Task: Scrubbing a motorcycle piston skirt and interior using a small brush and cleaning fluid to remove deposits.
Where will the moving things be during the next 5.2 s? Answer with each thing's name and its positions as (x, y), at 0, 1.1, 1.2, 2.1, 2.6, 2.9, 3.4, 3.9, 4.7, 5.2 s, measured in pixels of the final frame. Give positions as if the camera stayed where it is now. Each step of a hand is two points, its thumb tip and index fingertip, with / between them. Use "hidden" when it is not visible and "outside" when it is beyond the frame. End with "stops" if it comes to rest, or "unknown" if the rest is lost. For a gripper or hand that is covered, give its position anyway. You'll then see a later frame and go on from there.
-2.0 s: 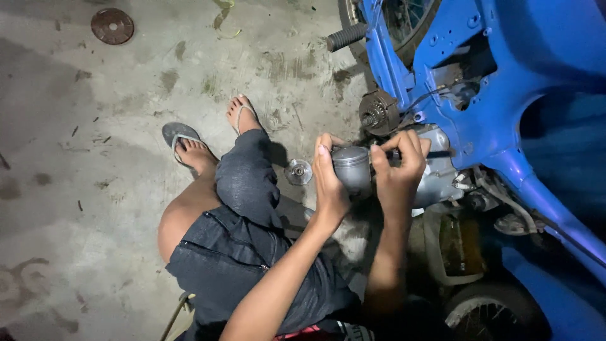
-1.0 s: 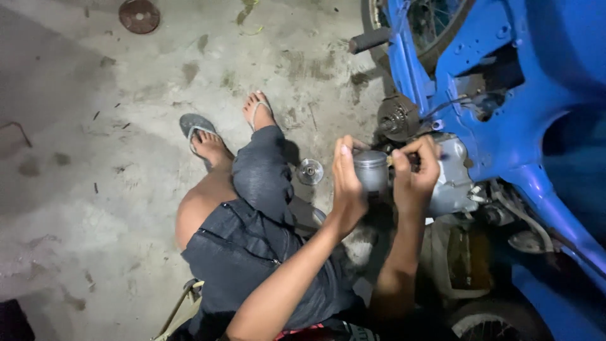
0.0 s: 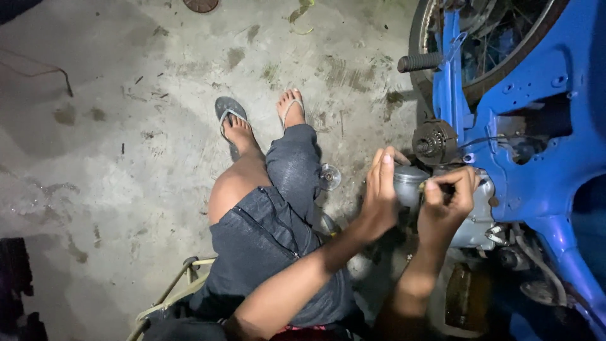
small yellowish scrubber: (422, 187) (432, 176) (424, 182) (433, 172) (433, 181) (433, 170) (428, 184) (424, 187) (433, 173) (429, 181)
left hand: (385, 155)/(410, 167) (385, 152)/(409, 164) (385, 151)/(409, 164) (389, 156)/(407, 159) (387, 159)/(407, 161) (387, 154)/(407, 159) (388, 160)/(405, 157) (390, 156)/(408, 159) (390, 159)/(404, 153) (386, 158)/(400, 163)
right hand: (428, 177)/(433, 186) (437, 167)/(438, 179) (428, 170)/(435, 182) (438, 167)/(443, 174) (444, 176)/(441, 180) (441, 166)/(444, 171) (436, 179)/(436, 185) (431, 181)/(433, 186) (442, 169)/(442, 172) (437, 176)/(436, 179)

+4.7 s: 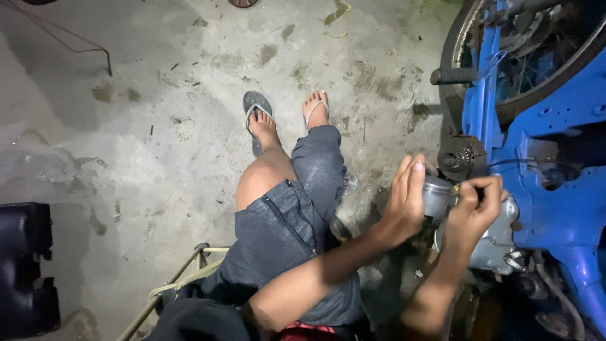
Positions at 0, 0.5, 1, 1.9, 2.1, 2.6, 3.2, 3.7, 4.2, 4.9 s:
gray metal piston: (437, 197) (433, 198) (433, 200) (424, 193) (429, 193) (429, 194) (432, 201) stops
small yellowish scrubber: (455, 190) (451, 198) (449, 201) (443, 190) (449, 185) (450, 187) (450, 196) stops
left hand: (418, 170)/(430, 167) (414, 169)/(426, 176) (413, 168)/(435, 179) (401, 164)/(428, 173) (400, 165)/(430, 174) (403, 165)/(433, 174) (421, 188)/(419, 162) (420, 170)/(429, 184) (416, 166)/(436, 184) (412, 166)/(433, 185)
right hand: (465, 188)/(465, 191) (460, 194)/(458, 197) (457, 193)/(455, 199) (448, 185)/(445, 193) (458, 181)/(450, 188) (459, 179)/(454, 189) (456, 187)/(475, 186) (463, 195)/(476, 187) (460, 191)/(472, 191) (456, 187)/(468, 190)

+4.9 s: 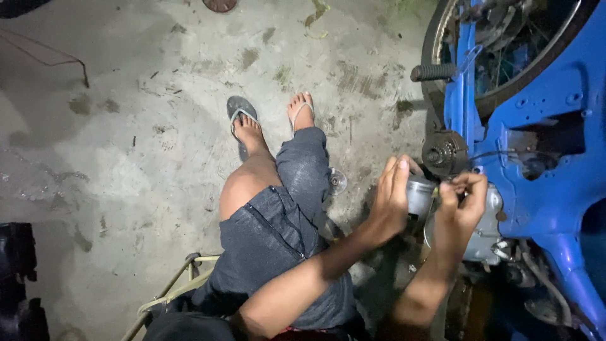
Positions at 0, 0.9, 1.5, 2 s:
right hand: (443, 180)/(455, 182) (436, 183)/(439, 192) (428, 185)/(433, 193) (437, 179)/(438, 192)

